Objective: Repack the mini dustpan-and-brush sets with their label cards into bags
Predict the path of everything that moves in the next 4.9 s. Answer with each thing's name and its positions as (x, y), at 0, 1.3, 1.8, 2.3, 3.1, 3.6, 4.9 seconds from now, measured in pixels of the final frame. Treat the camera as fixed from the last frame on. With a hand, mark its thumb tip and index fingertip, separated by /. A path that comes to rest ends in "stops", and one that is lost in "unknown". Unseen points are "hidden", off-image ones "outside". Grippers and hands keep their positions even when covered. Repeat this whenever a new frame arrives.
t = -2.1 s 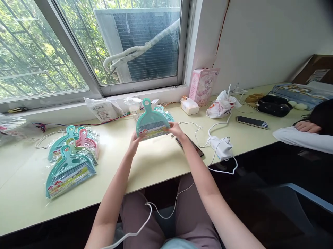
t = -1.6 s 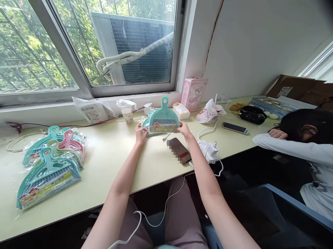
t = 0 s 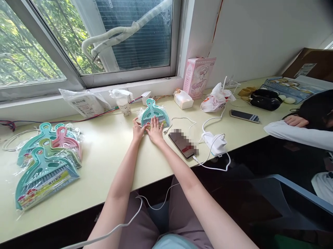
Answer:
teal mini dustpan: (45, 177) (45, 177) (48, 179) (84, 154) (126, 125) (120, 140) (124, 133)
teal mini brush: (46, 177) (46, 177) (50, 179) (86, 154) (128, 125) (122, 140) (130, 133)
colorful label card: (46, 188) (46, 188) (51, 190) (82, 168) (128, 134) (129, 145) (138, 155)
clear plastic bag: (45, 181) (45, 181) (49, 182) (83, 158) (126, 127) (113, 138) (79, 141)
left hand: (148, 125)/(138, 118) (17, 197)/outside (35, 193)/(27, 206) unknown
right hand: (146, 128)/(152, 118) (145, 128)/(144, 118) (146, 131)/(142, 123) (132, 144)/(122, 142) (134, 131)/(139, 132) (131, 138)/(134, 135) (129, 136)/(133, 121)

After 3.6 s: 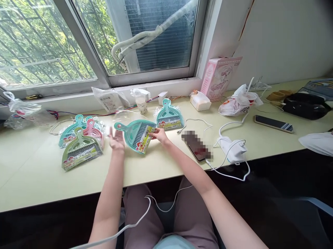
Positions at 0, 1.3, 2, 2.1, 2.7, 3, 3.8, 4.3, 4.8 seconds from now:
teal mini dustpan: (137, 134) (141, 128) (133, 124) (132, 124) (146, 128) (145, 128) (147, 135) (146, 135) (132, 125)
teal mini brush: (138, 135) (146, 129) (151, 130) (150, 131) (149, 127) (146, 131) (147, 138) (147, 137) (134, 127)
colorful label card: (145, 139) (155, 147) stops
clear plastic bag: (131, 131) (106, 130) stops
left hand: (108, 130)/(110, 126) (139, 135)/(135, 129) (125, 132)/(124, 126) (122, 132)/(122, 126) (149, 137)/(143, 129) (141, 132)/(138, 127) (141, 132)/(142, 131) (140, 131)/(141, 130) (127, 127)/(126, 124)
right hand: (146, 133)/(149, 131) (145, 131)/(149, 118) (150, 130)/(150, 118) (149, 130)/(149, 118) (149, 129)/(151, 119) (150, 126)/(152, 117) (151, 130)/(152, 128) (151, 128)/(152, 127) (152, 130)/(149, 129)

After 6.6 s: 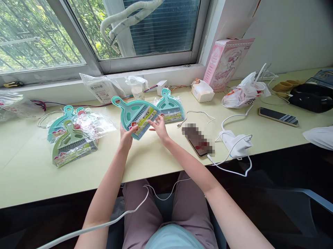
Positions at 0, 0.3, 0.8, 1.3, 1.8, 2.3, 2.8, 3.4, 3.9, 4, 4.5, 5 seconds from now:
teal mini dustpan: (137, 116) (141, 117) (141, 120) (145, 118) (141, 130) (139, 129) (143, 120) (143, 116) (142, 115) (143, 113) (148, 114) (143, 116)
teal mini brush: (139, 116) (142, 117) (142, 120) (146, 118) (142, 129) (140, 128) (144, 119) (144, 115) (143, 114) (144, 113) (148, 114) (144, 117)
colorful label card: (144, 122) (145, 123) (142, 123) (140, 122) (136, 131) (134, 131) (136, 127) (134, 124) (134, 120) (135, 119) (144, 124) (143, 125)
clear plastic bag: (98, 124) (98, 124) (104, 124) (113, 120) (113, 121) (112, 115) (121, 113) (130, 108) (130, 108) (131, 107) (136, 110) (135, 108)
left hand: (139, 125)/(130, 115) (139, 126)/(134, 116) (122, 128)/(124, 128) (122, 128)/(118, 123) (117, 127)/(119, 128) (122, 124)/(124, 123) (133, 125)/(129, 118) (137, 125)/(129, 113) (139, 125)/(128, 113) (139, 126)/(128, 112) (139, 126)/(145, 121) (135, 124)/(139, 120)
right hand: (148, 119)/(154, 115) (146, 122)/(149, 121) (145, 124)/(149, 122) (151, 122)/(153, 120) (146, 130)/(149, 127) (143, 131)/(146, 127) (145, 124)/(149, 122) (148, 122)/(151, 120) (148, 121)/(151, 120) (151, 119)/(152, 117) (159, 114)/(160, 114) (156, 117)/(157, 117)

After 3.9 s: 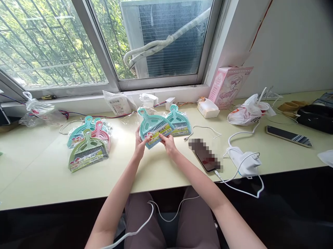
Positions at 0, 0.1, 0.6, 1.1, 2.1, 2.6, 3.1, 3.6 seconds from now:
colorful label card: (158, 133) (158, 132) (161, 134) (157, 136) (156, 137) (158, 135) (159, 135) (150, 131)
clear plastic bag: (146, 121) (147, 120) (150, 123) (149, 121) (156, 120) (156, 121) (157, 121) (147, 119)
left hand: (151, 137)/(141, 125) (151, 137)/(141, 124) (151, 137)/(155, 133) (147, 135)/(150, 132) (152, 138)/(149, 131) (153, 138)/(150, 132) (153, 138)/(150, 133) (146, 135)/(141, 131)
right hand: (158, 133)/(161, 132) (161, 131)/(162, 130) (168, 127)/(169, 127) (166, 130)/(167, 129) (163, 131)/(163, 124) (173, 126)/(171, 125) (172, 126)/(172, 125) (162, 129)/(163, 134)

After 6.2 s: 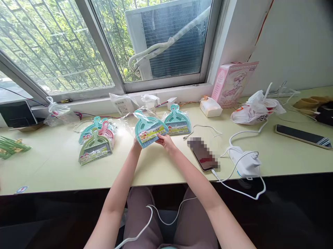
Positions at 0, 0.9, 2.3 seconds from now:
teal mini dustpan: (149, 129) (157, 127) (157, 123)
teal mini brush: (149, 129) (157, 127) (158, 124)
colorful label card: (152, 133) (159, 133) (159, 130)
clear plastic bag: (144, 124) (153, 121) (154, 118)
right hand: (156, 134)/(157, 134) (166, 131)/(170, 132) (165, 130)/(167, 130)

